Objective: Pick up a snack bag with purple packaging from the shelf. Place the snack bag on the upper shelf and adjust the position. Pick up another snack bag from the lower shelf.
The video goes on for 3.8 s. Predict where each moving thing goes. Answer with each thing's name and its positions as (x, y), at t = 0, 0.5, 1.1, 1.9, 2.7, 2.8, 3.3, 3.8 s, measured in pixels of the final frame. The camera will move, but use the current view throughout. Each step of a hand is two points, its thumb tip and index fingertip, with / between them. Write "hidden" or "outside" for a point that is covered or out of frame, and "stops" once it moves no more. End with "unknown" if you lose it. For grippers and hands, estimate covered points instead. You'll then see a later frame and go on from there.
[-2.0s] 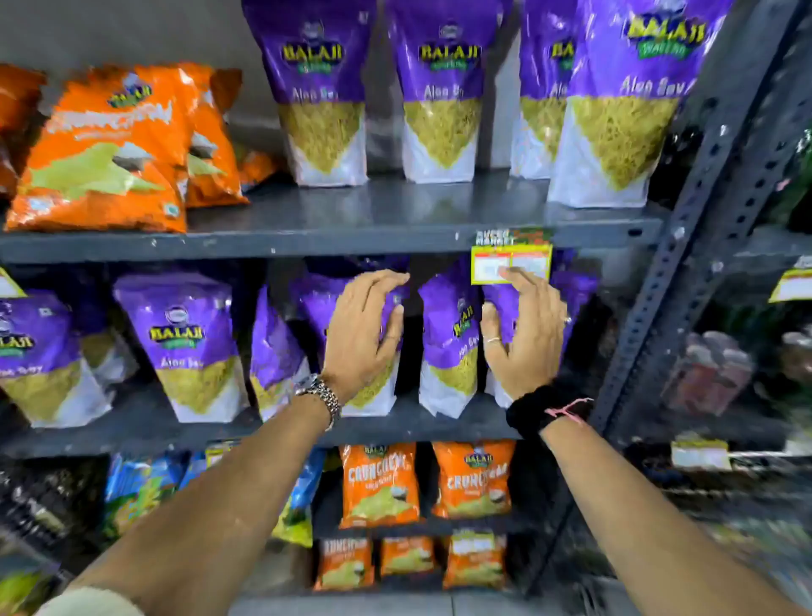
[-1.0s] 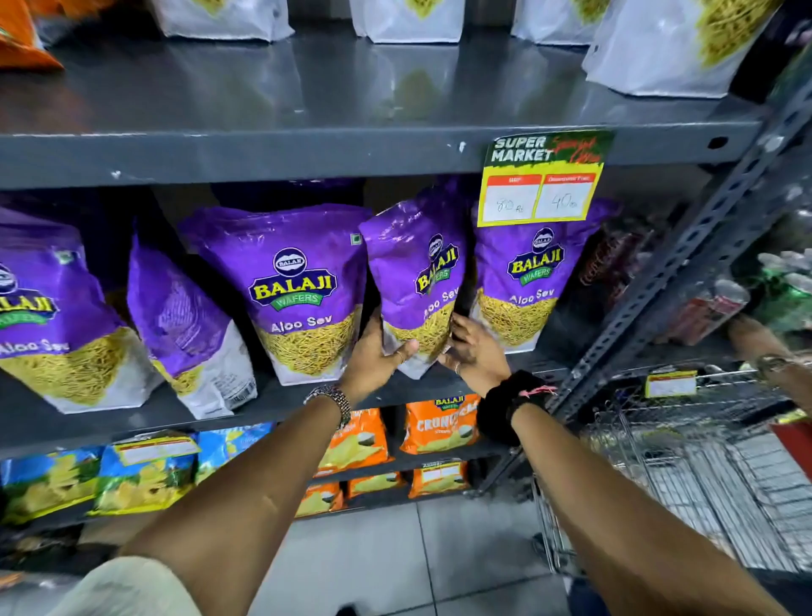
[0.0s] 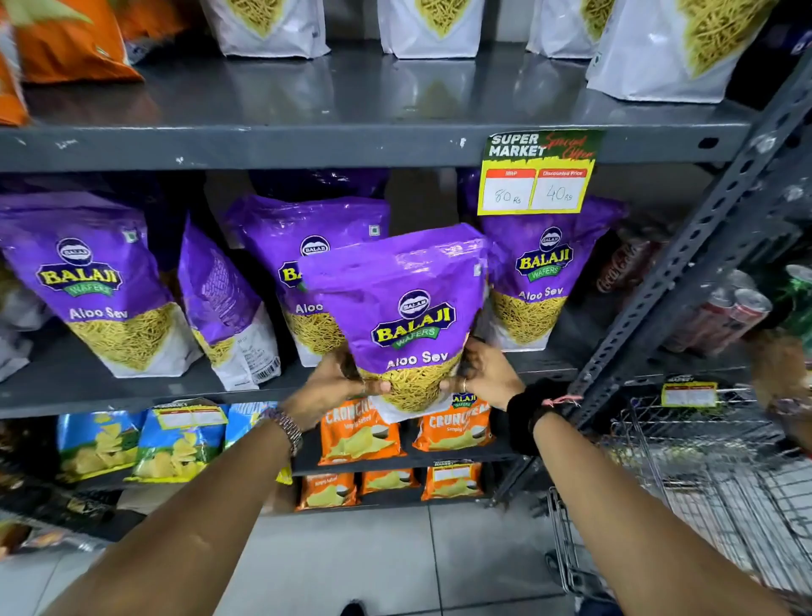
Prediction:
purple Aloo Sev snack bag: (406, 324) (408, 250) (427, 292) (435, 293) hidden hidden hidden hidden
purple Aloo Sev snack bag: (226, 309) (226, 309) (226, 309) (226, 309) (226, 309) (226, 309) outside (526, 27)
left hand: (395, 392)/(382, 350) (393, 332)/(393, 317) (414, 347)/(416, 332) (438, 355)/(411, 325) outside outside (407, 75)/(416, 66) (430, 105)/(409, 70)
right hand: (440, 392)/(440, 347) (446, 345)/(450, 325) (458, 351)/(464, 356) (462, 347)/(467, 346) (440, 70)/(444, 41) (425, 88)/(437, 53) (428, 90)/(483, 21) (477, 137)/(496, 102)

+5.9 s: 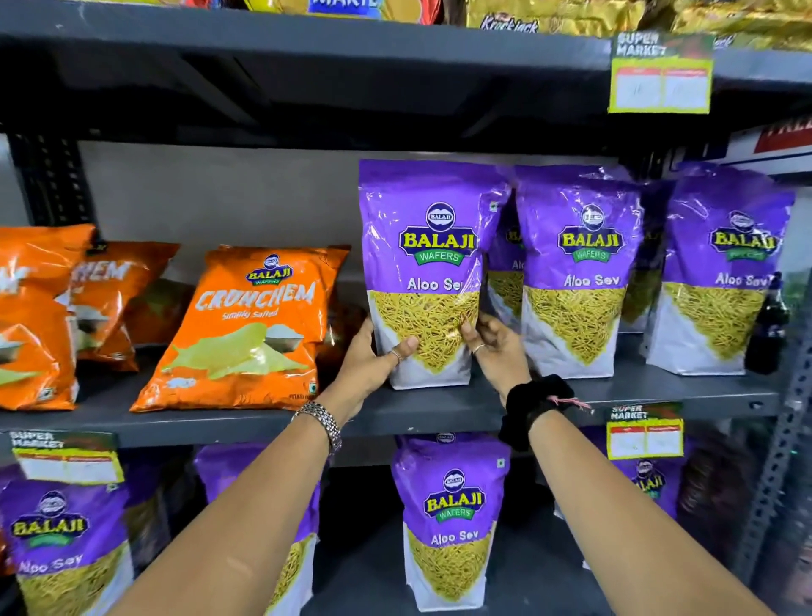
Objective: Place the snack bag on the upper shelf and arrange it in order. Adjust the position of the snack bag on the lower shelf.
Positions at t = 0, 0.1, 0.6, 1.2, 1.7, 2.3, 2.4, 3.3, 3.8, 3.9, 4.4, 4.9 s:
purple Aloo Sev snack bag: (429, 273) (424, 269) (709, 169) stops
purple Aloo Sev snack bag: (644, 489) (644, 489) (644, 489) (644, 489) (502, 106) (488, 159) (489, 183) (789, 324) stops
purple Aloo Sev snack bag: (450, 521) (450, 521) (450, 521) (450, 521) (450, 521) (450, 521) (450, 521) (578, 305) (602, 329) (604, 332) (634, 338) (634, 338)
purple Aloo Sev snack bag: (260, 508) (260, 508) (260, 508) (260, 508) (260, 508) (260, 508) (260, 508) (260, 508) (260, 508) (260, 508) (260, 508) (530, 342)
left hand: (416, 342)/(401, 314) (411, 336)/(394, 310) (382, 188)/(358, 151) (430, 142)/(441, 126) (464, 147)/(444, 141) (455, 193)/(453, 198) (454, 216)/(452, 214) (538, 338)/(545, 346) (589, 344)/(591, 352) (600, 347)/(605, 355) (558, 384)/(555, 377) (487, 365)/(490, 380)
right hand: (462, 330)/(461, 320) (457, 325)/(455, 318) (504, 176)/(506, 162) (609, 121)/(604, 126) (532, 138)/(529, 145) (517, 183)/(506, 192) (517, 207)/(511, 212) (617, 333)/(608, 341) (646, 347)/(625, 369) (653, 348)/(629, 368) (645, 393)/(638, 393) (564, 376)/(547, 385)

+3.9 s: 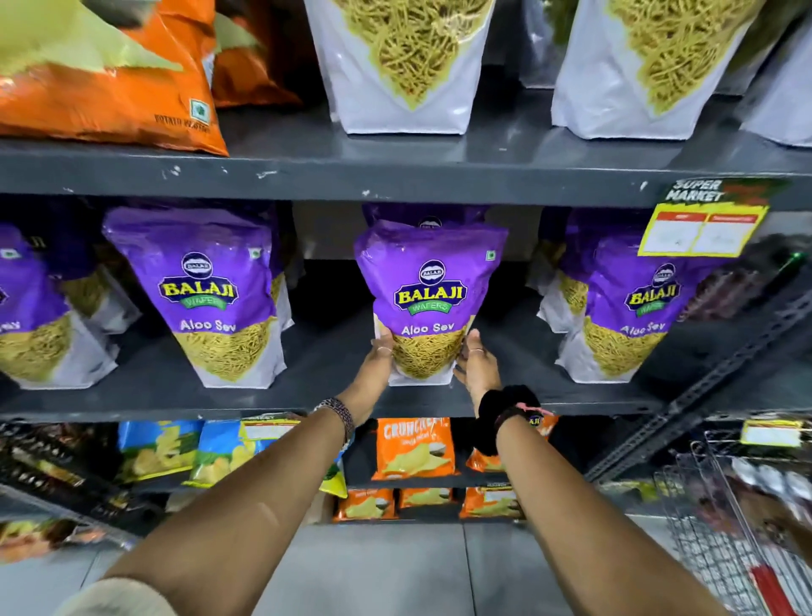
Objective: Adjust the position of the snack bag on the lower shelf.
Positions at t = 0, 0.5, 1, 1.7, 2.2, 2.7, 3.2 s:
purple Aloo Sev snack bag: (429, 302) (487, 304) stops
purple Aloo Sev snack bag: (203, 298) (203, 298) (284, 325) (240, 298) (226, 311) stops
purple Aloo Sev snack bag: (35, 318) (35, 318) (35, 318) (35, 318) (35, 318) outside outside
left hand: (391, 330)/(412, 336) (338, 374)/(343, 364) (216, 358)/(247, 370) (159, 327)/(203, 333) (25, 391)/(63, 385) outside outside
right hand: (468, 330)/(445, 352) (451, 386)/(444, 385) (331, 370)/(315, 379) (279, 330)/(273, 341) (216, 403)/(220, 406) outside outside

